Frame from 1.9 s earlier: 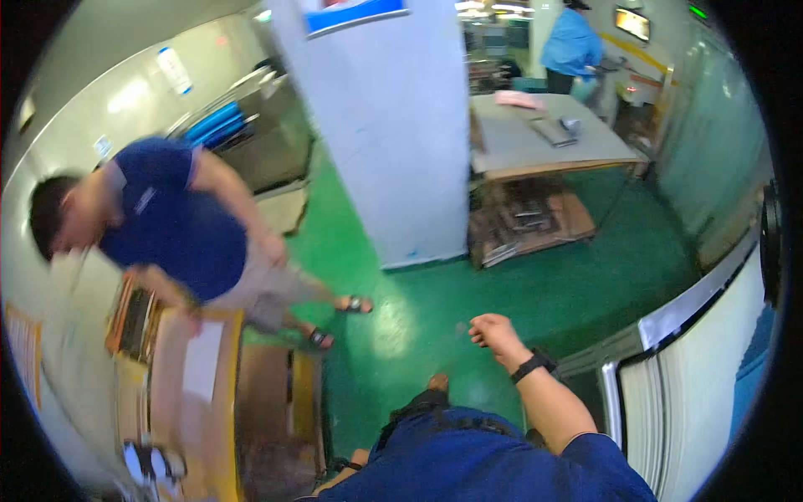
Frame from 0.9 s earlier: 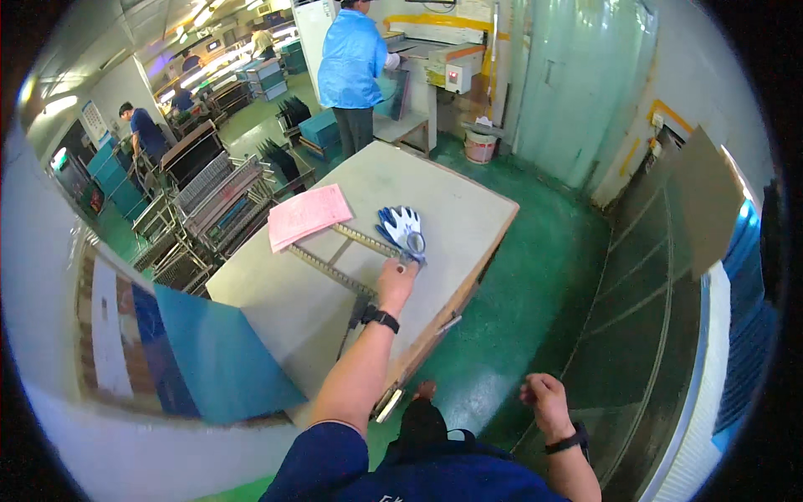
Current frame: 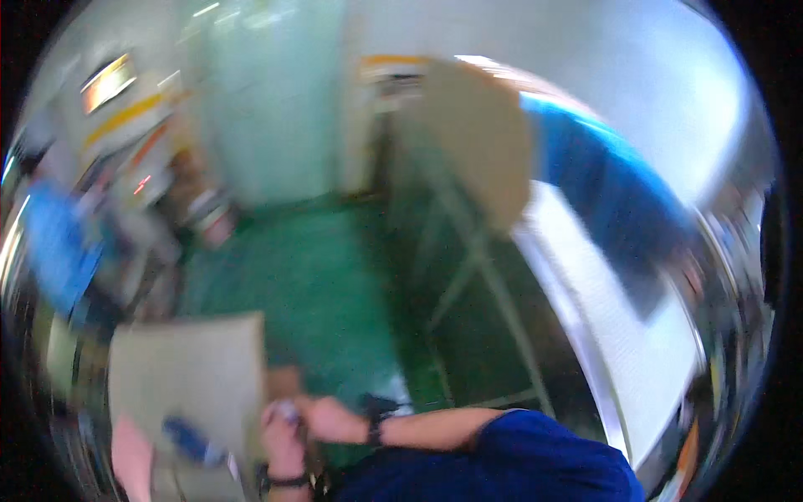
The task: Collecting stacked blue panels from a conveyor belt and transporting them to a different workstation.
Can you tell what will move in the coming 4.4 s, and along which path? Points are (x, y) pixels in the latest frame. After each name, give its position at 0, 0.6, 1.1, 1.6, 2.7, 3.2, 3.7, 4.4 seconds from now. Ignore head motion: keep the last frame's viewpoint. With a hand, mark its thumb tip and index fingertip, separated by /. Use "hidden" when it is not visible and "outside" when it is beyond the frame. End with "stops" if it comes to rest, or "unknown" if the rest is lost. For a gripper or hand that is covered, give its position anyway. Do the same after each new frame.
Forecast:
blue and white work glove: (289, 412) (410, 283) (387, 294) (339, 282) hidden hidden hidden hidden
blue and white work glove: (191, 442) (191, 442) (191, 442) (191, 442) (192, 410) (305, 355) (420, 368) (495, 368)
left hand: (286, 408)/(287, 402) (426, 333)/(419, 331) (373, 310)/(372, 314) (368, 318)/(371, 311) (201, 424)/(198, 420) (302, 338)/(306, 336) (420, 353)/(422, 351) (511, 371)/(519, 356)
right hand: (309, 418)/(303, 410) (412, 298)/(401, 289) (381, 278)/(375, 273) (314, 293)/(329, 261) (285, 331)/(285, 351) (311, 359)/(317, 357) (432, 364)/(429, 371) (506, 360)/(500, 363)

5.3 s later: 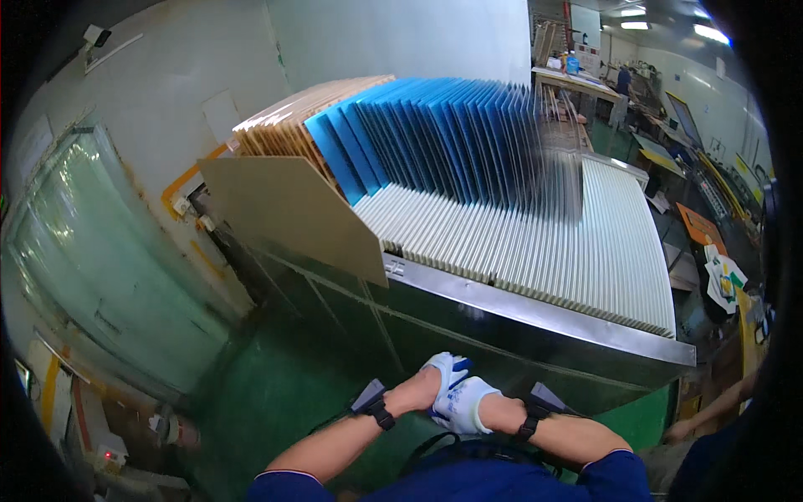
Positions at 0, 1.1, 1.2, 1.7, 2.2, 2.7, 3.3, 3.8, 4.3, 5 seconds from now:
stack of blue panels: (527, 151) (527, 151) (527, 151) (527, 151) (527, 151) (527, 151) (527, 151) (522, 161) (541, 159) (555, 183)
left hand: (462, 379)/(472, 364) (522, 228)/(526, 220) (568, 211)/(566, 206) (510, 165)/(508, 157) (328, 167)/(307, 182) (340, 150)/(330, 156) (396, 142)/(384, 139) (525, 150)/(500, 139) (570, 141)/(541, 125) (557, 144)/(546, 139)
right hand: (436, 417)/(442, 411) (437, 349)/(439, 333) (486, 320)/(488, 305) (612, 268)/(602, 244) (688, 253)/(677, 246) (683, 259)/(671, 258) (686, 259)/(677, 253) (690, 256)/(678, 250) (691, 266)/(676, 263) (682, 219)/(683, 205)

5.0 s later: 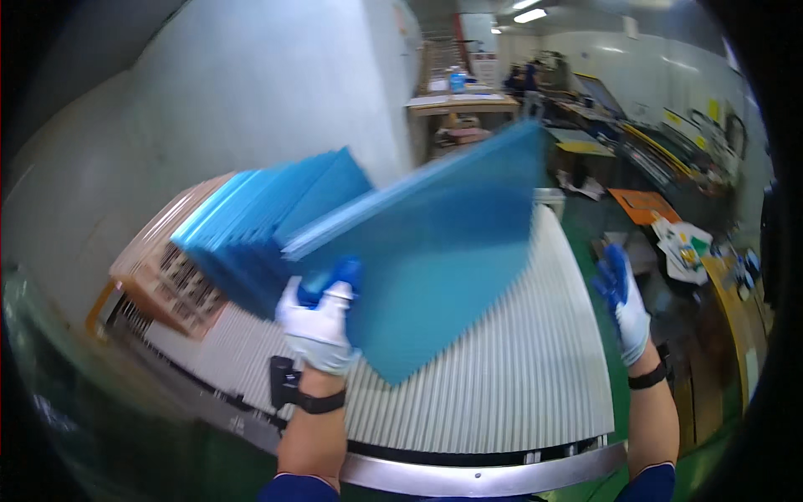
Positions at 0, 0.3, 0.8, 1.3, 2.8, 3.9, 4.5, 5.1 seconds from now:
stack of blue panels: (427, 257) (523, 326) (528, 317) (520, 308) (531, 313) (537, 311) (483, 301) (507, 312)
bunch of blue panels: (307, 201) (307, 201) (334, 236) (329, 225) hidden hidden hidden hidden
bunch of blue panels: hidden hidden hidden (265, 242) (302, 236) hidden hidden hidden
bunch of blue panels: hidden hidden hidden hidden (240, 223) (240, 223) (279, 233) (277, 231)
left hand: (340, 278)/(328, 269) (343, 327)/(339, 290) (323, 247)/(275, 250) (320, 238)/(315, 244) (269, 234)/(261, 238) (258, 272)/(236, 260) (242, 243)/(213, 248) (235, 242)/(233, 241)
right hand: (610, 289)/(613, 252) (639, 264)/(621, 258) (633, 254)/(614, 253) (629, 247)/(608, 244) (638, 259)/(621, 255) (646, 265)/(628, 261) (609, 242)/(597, 243) (623, 248)/(607, 245)

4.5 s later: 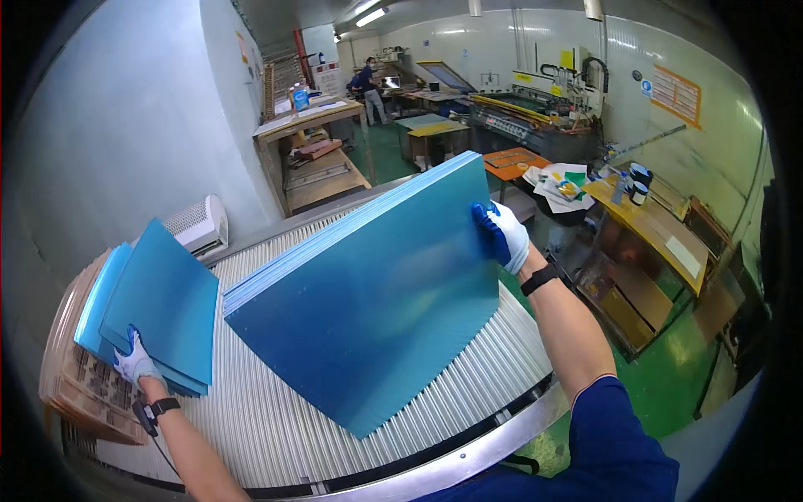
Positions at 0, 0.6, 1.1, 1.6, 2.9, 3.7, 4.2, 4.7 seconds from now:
stack of blue panels: (376, 301) (396, 305) (421, 299) (446, 289) (408, 280) (383, 307) (401, 294) (402, 285)
bunch of blue panels: (163, 307) (160, 306) (304, 380) hidden hidden hidden hidden hidden
bunch of blue panels: (100, 301) (100, 301) (100, 301) (117, 332) hidden hidden hidden hidden
left hand: (134, 330)/(111, 345) (126, 331)/(124, 331) (315, 409)/(284, 371) (121, 344)/(101, 369) unknown
right hand: (477, 203)/(466, 208) (494, 203)/(477, 207) (519, 209)/(500, 211) (530, 211)/(506, 210) (470, 222)/(460, 205) (484, 223)/(453, 202) (486, 154)/(461, 134) (472, 148)/(440, 162)

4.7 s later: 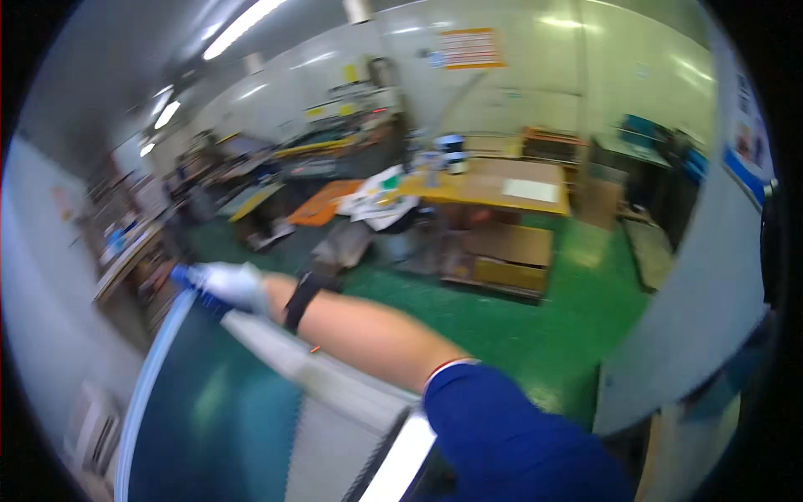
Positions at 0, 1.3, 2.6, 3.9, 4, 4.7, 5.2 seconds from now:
stack of blue panels: (207, 414) (545, 392) hidden hidden hidden (736, 386) (736, 386)
left hand: (168, 483)/(159, 469) (375, 400)/(356, 379) (694, 433)/(699, 421) outside outside unknown
right hand: (179, 282)/(177, 298) (685, 442)/(693, 388) unknown

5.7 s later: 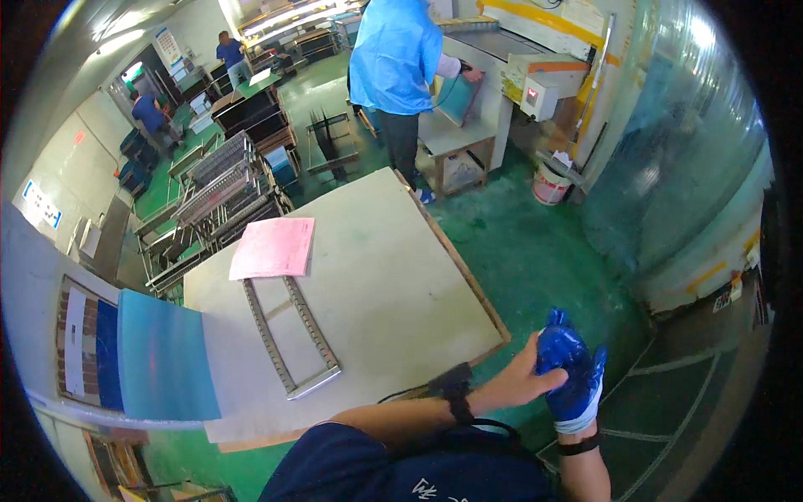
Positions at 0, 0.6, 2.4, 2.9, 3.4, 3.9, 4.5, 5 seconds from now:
blue and white work glove: (561, 351) (537, 327) hidden hidden hidden hidden hidden hidden
translucent plastic strip curtain: (678, 157) (678, 157) (678, 157) (678, 157) (678, 157) (726, 163) (703, 145) (696, 131)
left hand: (553, 353)/(548, 330) (540, 321)/(536, 316) unknown
right hand: (606, 347)/(566, 331) (566, 333)/(537, 320) (627, 346)/(620, 346) (684, 324)/(679, 325) (708, 260)/(703, 262) (702, 162)/(700, 160) (717, 174)/(724, 172) (718, 170)/(726, 175)

